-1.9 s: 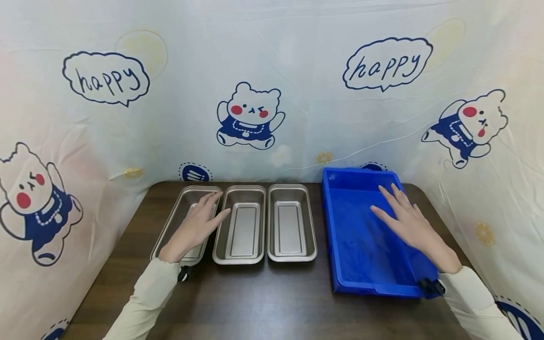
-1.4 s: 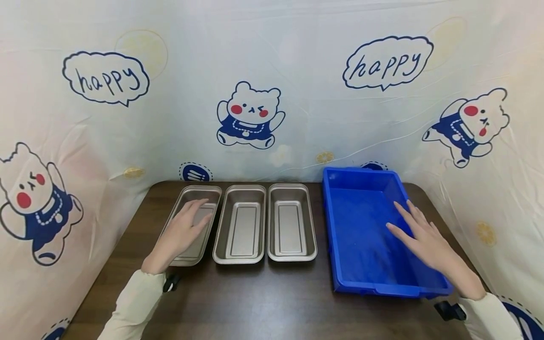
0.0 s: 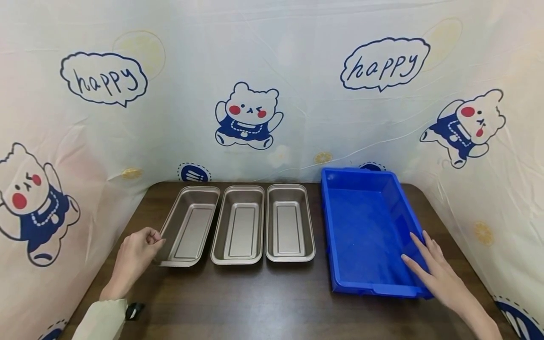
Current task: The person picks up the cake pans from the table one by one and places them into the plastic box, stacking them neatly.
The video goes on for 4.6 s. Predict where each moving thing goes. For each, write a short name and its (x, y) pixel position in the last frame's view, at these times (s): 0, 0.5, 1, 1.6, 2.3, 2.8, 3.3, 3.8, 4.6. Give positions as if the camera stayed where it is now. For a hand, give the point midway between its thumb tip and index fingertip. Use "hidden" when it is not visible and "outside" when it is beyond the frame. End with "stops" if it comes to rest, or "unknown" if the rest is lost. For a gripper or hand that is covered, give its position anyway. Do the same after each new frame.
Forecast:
metal loaf cake pan: (187, 226) (187, 226) (187, 226) (187, 226) (186, 225) (184, 221) (190, 210) (213, 199) (263, 199)
left hand: (152, 243) (142, 247) (148, 242) (152, 246) (150, 248) (150, 245) (154, 234) (176, 222) (225, 216)
right hand: (401, 245) (398, 248) (398, 249) (399, 249) (404, 254) (408, 255) stops

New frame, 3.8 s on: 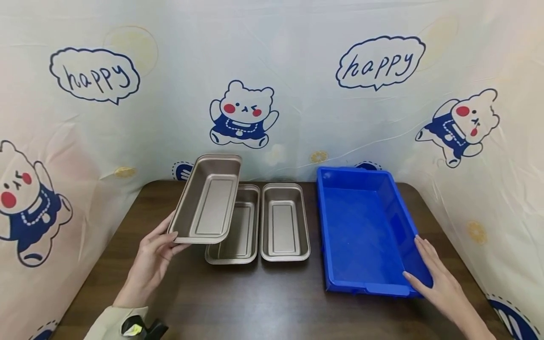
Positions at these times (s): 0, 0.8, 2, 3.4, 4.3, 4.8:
metal loaf cake pan: (207, 198) (258, 198) (324, 200) (361, 214) (366, 217) (370, 218)
left hand: (169, 221) (219, 215) (291, 218) (338, 226) (342, 228) (347, 232)

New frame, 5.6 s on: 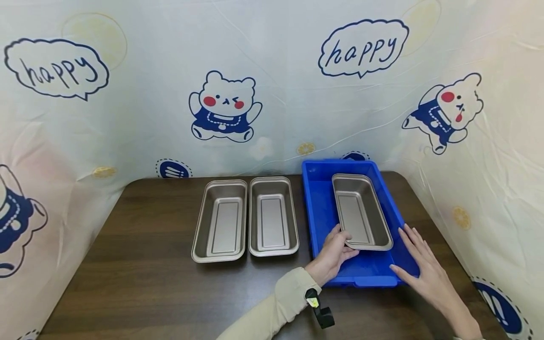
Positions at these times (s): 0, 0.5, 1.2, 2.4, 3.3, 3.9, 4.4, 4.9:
left hand: (338, 232) (342, 233) (337, 232) (263, 223) (188, 231) (174, 241) (165, 246) (178, 242)

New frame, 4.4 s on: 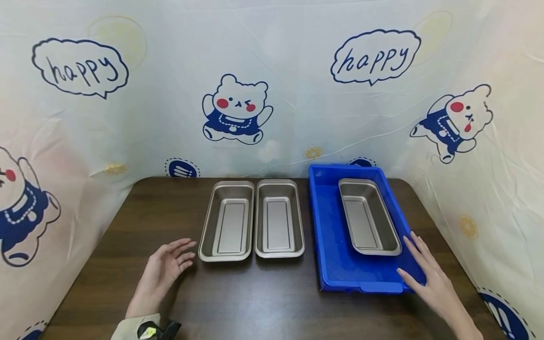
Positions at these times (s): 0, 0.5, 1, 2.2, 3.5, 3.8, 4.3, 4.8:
metal loaf cake pan: (228, 221) (228, 221) (228, 220) (229, 218) (238, 203) (245, 202) (254, 202) (266, 203)
left hand: (174, 243) (187, 240) (196, 242) (198, 238) (210, 223) (215, 222) (225, 221) (236, 221)

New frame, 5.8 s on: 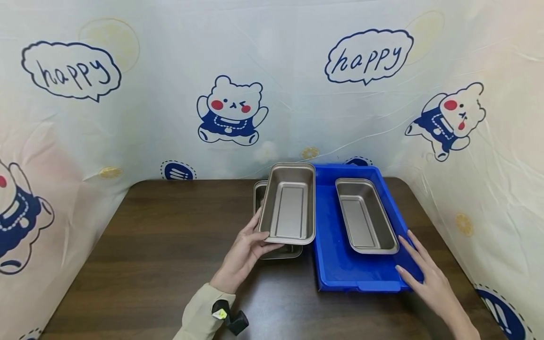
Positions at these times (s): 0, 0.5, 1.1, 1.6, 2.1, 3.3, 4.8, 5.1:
metal loaf cake pan: (288, 203) (301, 202) (320, 201) (334, 198) (349, 199) (366, 202) (370, 209) (369, 210)
left hand: (258, 220) (269, 219) (289, 216) (304, 213) (319, 213) (340, 217) (349, 220) (347, 221)

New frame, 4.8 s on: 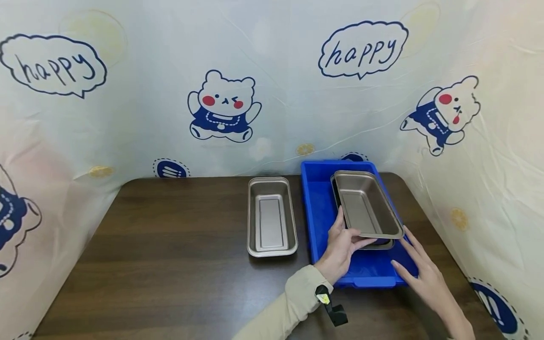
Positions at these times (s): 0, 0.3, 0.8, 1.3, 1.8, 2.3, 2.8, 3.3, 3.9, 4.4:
left hand: (344, 217) (343, 218) (341, 222) (340, 225) (342, 232) stops

